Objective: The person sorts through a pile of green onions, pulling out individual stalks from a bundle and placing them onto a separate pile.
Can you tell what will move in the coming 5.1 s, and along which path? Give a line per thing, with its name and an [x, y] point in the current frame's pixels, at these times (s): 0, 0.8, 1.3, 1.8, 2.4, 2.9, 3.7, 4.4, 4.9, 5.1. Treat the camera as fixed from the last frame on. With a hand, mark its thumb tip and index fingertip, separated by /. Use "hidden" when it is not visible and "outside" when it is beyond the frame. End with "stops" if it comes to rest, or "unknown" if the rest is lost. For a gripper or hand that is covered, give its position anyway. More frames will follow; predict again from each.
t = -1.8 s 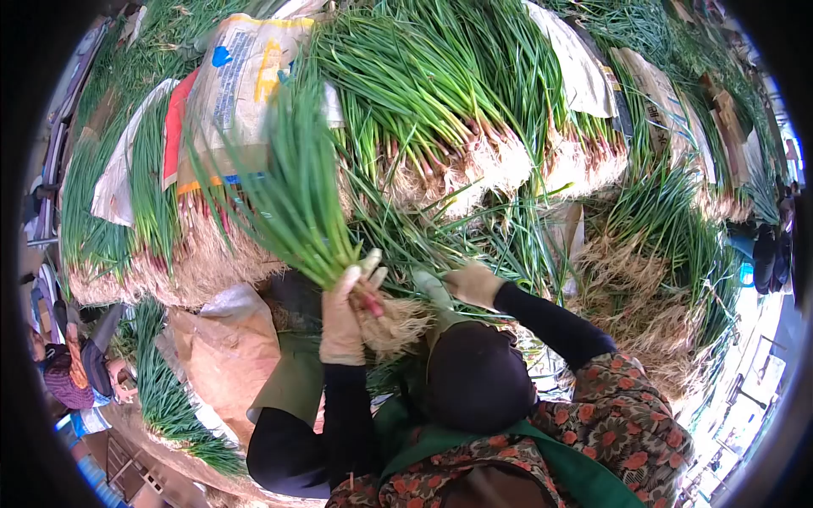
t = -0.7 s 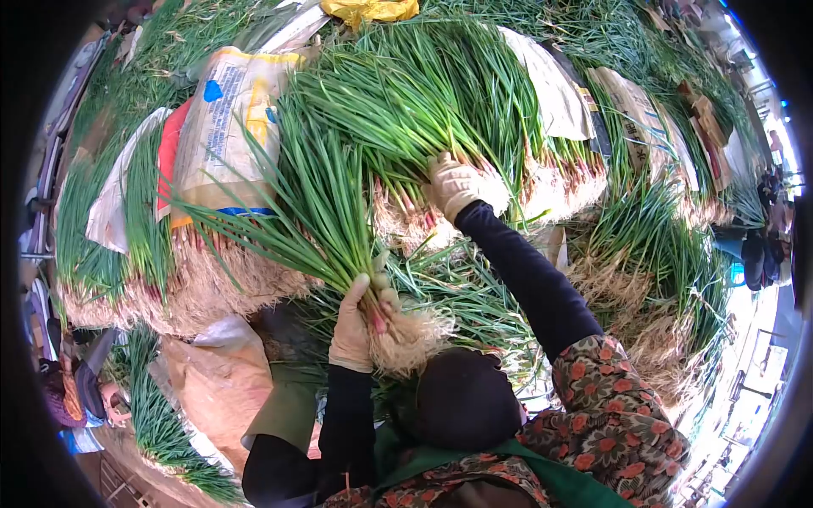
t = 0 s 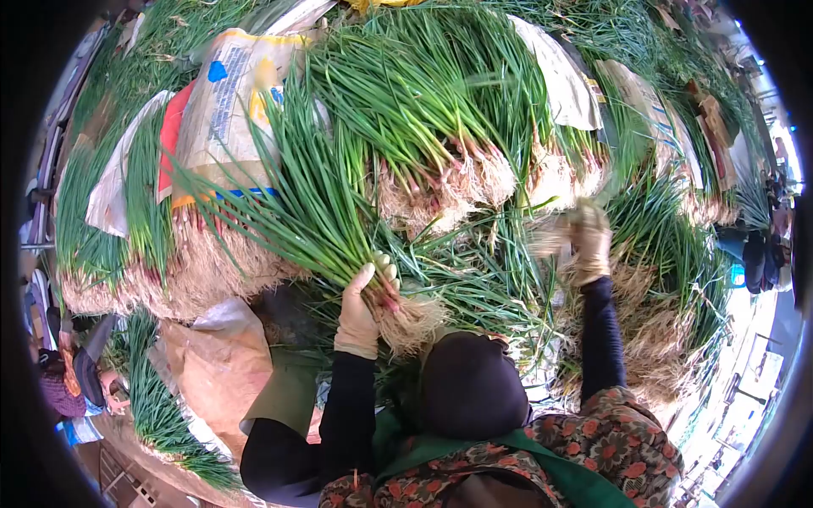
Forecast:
bunch of green onions: [327, 231] [331, 232] [331, 225] [332, 226] [336, 225] [335, 233] [314, 234] [337, 223] [340, 216] [337, 223]
green onion stalk: hidden hidden hidden hidden hidden hidden [396, 172] [650, 235] hidden hidden
left hand: [369, 266]/[381, 257] [377, 275]/[387, 269] [376, 263]/[391, 259] [373, 267]/[389, 259] [386, 263]/[398, 266] [380, 271]/[392, 271] [354, 272]/[365, 259] [380, 259]/[388, 235] [384, 250]/[401, 236] [383, 257]/[398, 244]
right hand: [586, 205]/[577, 197] [394, 199]/[399, 187] [383, 251]/[383, 249] [417, 268]/[420, 253] [386, 247]/[391, 245] [389, 250]/[391, 263] [421, 211]/[424, 213] [617, 241]/[625, 226] [410, 190]/[413, 186] [437, 172]/[439, 167]

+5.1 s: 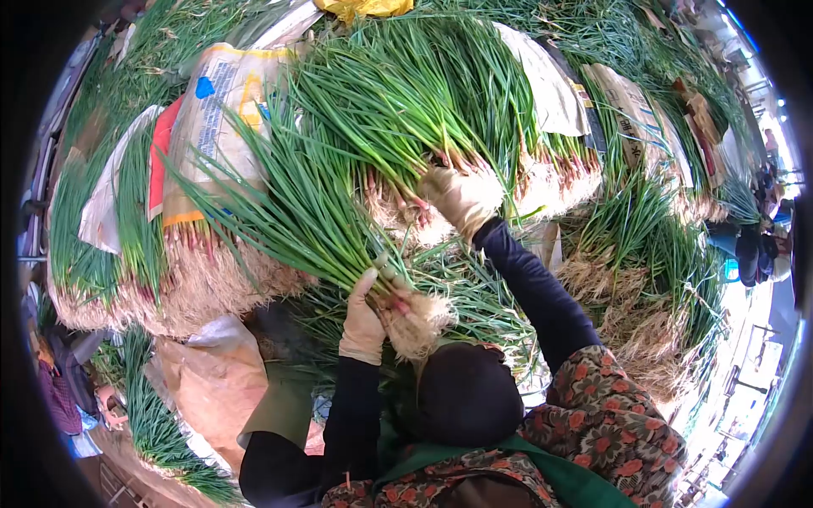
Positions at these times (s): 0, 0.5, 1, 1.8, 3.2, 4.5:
bunch of green onions: [325, 241] [327, 238] [314, 253] [331, 245] [328, 237] [321, 234]
left hand: [372, 274]/[387, 260] [371, 274]/[382, 258] [344, 298]/[360, 277] [375, 284]/[387, 275] [366, 277]/[383, 263] [359, 282]/[376, 266]
right hand: [423, 187]/[426, 182] [394, 267]/[391, 257] [384, 249]/[389, 240] [388, 234]/[386, 251] [414, 167]/[422, 159] [431, 146]/[447, 139]

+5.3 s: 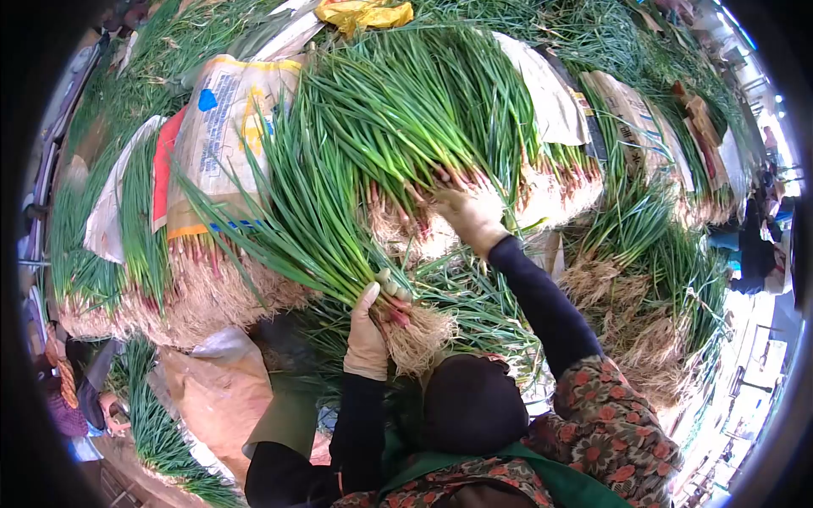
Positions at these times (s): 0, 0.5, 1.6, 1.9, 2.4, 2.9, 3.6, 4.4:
green onion stalk: hidden hidden hidden hidden hidden [398, 180] [395, 217] hidden
left hand: [373, 287]/[389, 275] [383, 285]/[397, 275] [368, 292]/[389, 285] [354, 288]/[376, 279] [354, 291]/[373, 282] [350, 295]/[378, 285] [364, 286]/[390, 289] [330, 298]/[369, 287]
right hand: [442, 206]/[444, 199] [424, 286]/[413, 279] [401, 235]/[404, 220] [397, 238]/[407, 237] [457, 301]/[454, 295] [382, 304]/[385, 299] [412, 278]/[421, 260] [375, 263]/[379, 280]

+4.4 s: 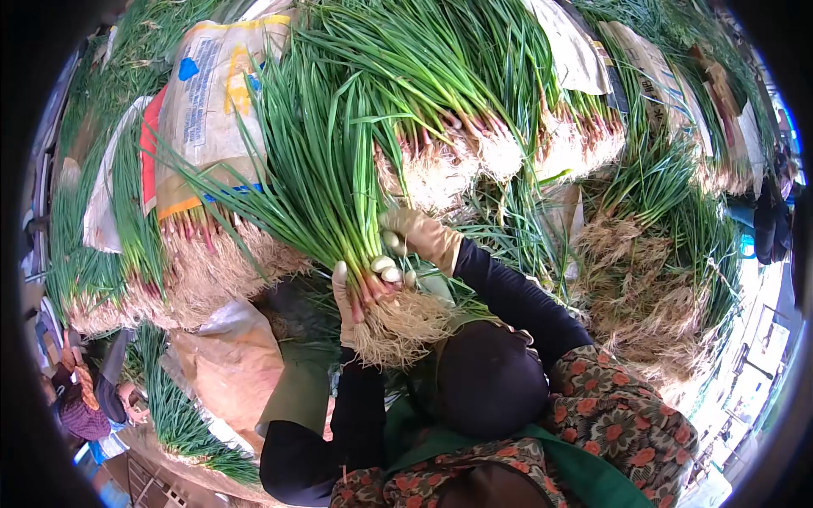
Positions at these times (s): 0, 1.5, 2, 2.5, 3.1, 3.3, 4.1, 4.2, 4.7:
bunch of green onions: [330, 218] [342, 218] [337, 217] [328, 221] [326, 212] [333, 216] [348, 219] [346, 219] [338, 218]
left hand: [333, 265]/[376, 249] [365, 252]/[395, 246] [349, 258]/[379, 248] [339, 279]/[385, 254] [347, 257]/[380, 237] [353, 254]/[385, 238] [372, 263]/[399, 250] [365, 263]/[392, 248] [364, 261]/[394, 249]
right hand: [382, 222]/[386, 240] [431, 274]/[417, 260] [391, 235]/[386, 243] [451, 137]/[452, 131] [441, 120]/[450, 123] [416, 230]/[417, 219] [422, 268]/[425, 266] [435, 291]/[436, 285] [399, 168]/[408, 163]

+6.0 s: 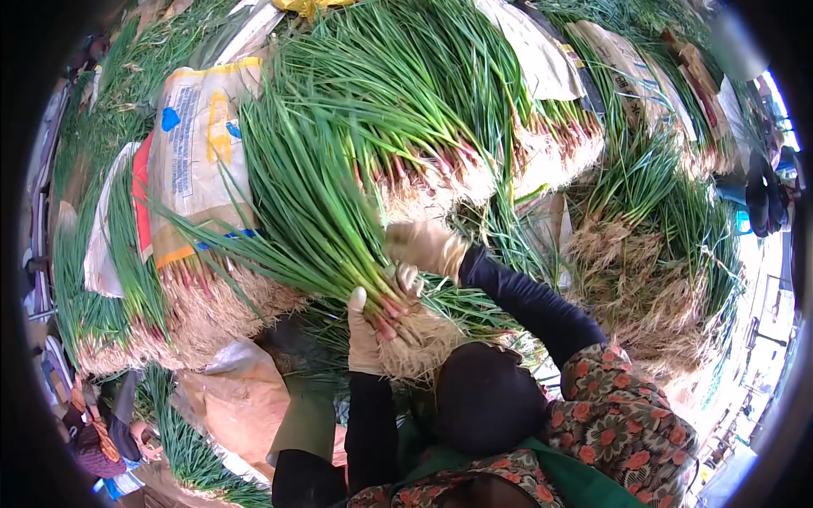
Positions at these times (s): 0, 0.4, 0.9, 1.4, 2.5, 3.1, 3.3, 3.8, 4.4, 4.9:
bunch of green onions: [338, 244] [325, 248] [332, 250] [324, 253] stops
left hand: [351, 292]/[384, 277] [337, 303]/[376, 276] [351, 290]/[381, 276] [331, 303]/[369, 277] [339, 294]/[382, 275] [338, 299]/[377, 274] [336, 301]/[385, 272] [348, 292]/[382, 282] [330, 297]/[379, 276] [328, 297]/[379, 279]
right hand: [389, 233]/[394, 229] [407, 277]/[411, 272] [375, 234]/[385, 229] [399, 281]/[398, 287] [401, 151]/[414, 142] [405, 292]/[410, 290] [415, 244]/[423, 234] [378, 233]/[382, 230] [377, 259]/[382, 276] [405, 176]/[413, 166]

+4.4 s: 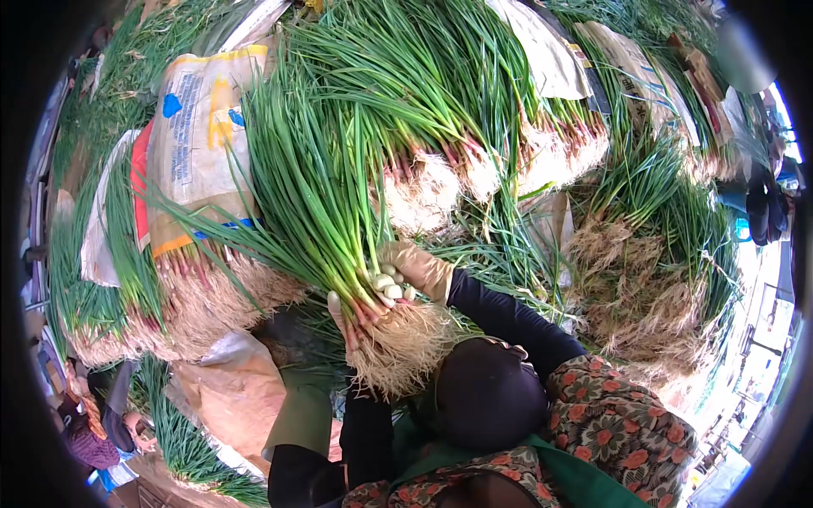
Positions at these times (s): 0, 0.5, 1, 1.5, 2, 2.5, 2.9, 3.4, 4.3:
left hand: [331, 290]/[382, 269] [330, 289]/[382, 272] [344, 284]/[383, 270] [330, 295]/[384, 269] [334, 290]/[379, 267] [334, 291]/[381, 273] [337, 299]/[385, 270] [340, 293]/[379, 285] [336, 317]/[351, 307]
right hand: [380, 252]/[384, 269] [411, 168]/[419, 159] [406, 248]/[397, 251] [386, 256]/[384, 266] [394, 176]/[406, 174] [404, 224]/[402, 227] [422, 223]/[416, 219] [401, 253]/[398, 243] [364, 230]/[358, 253]

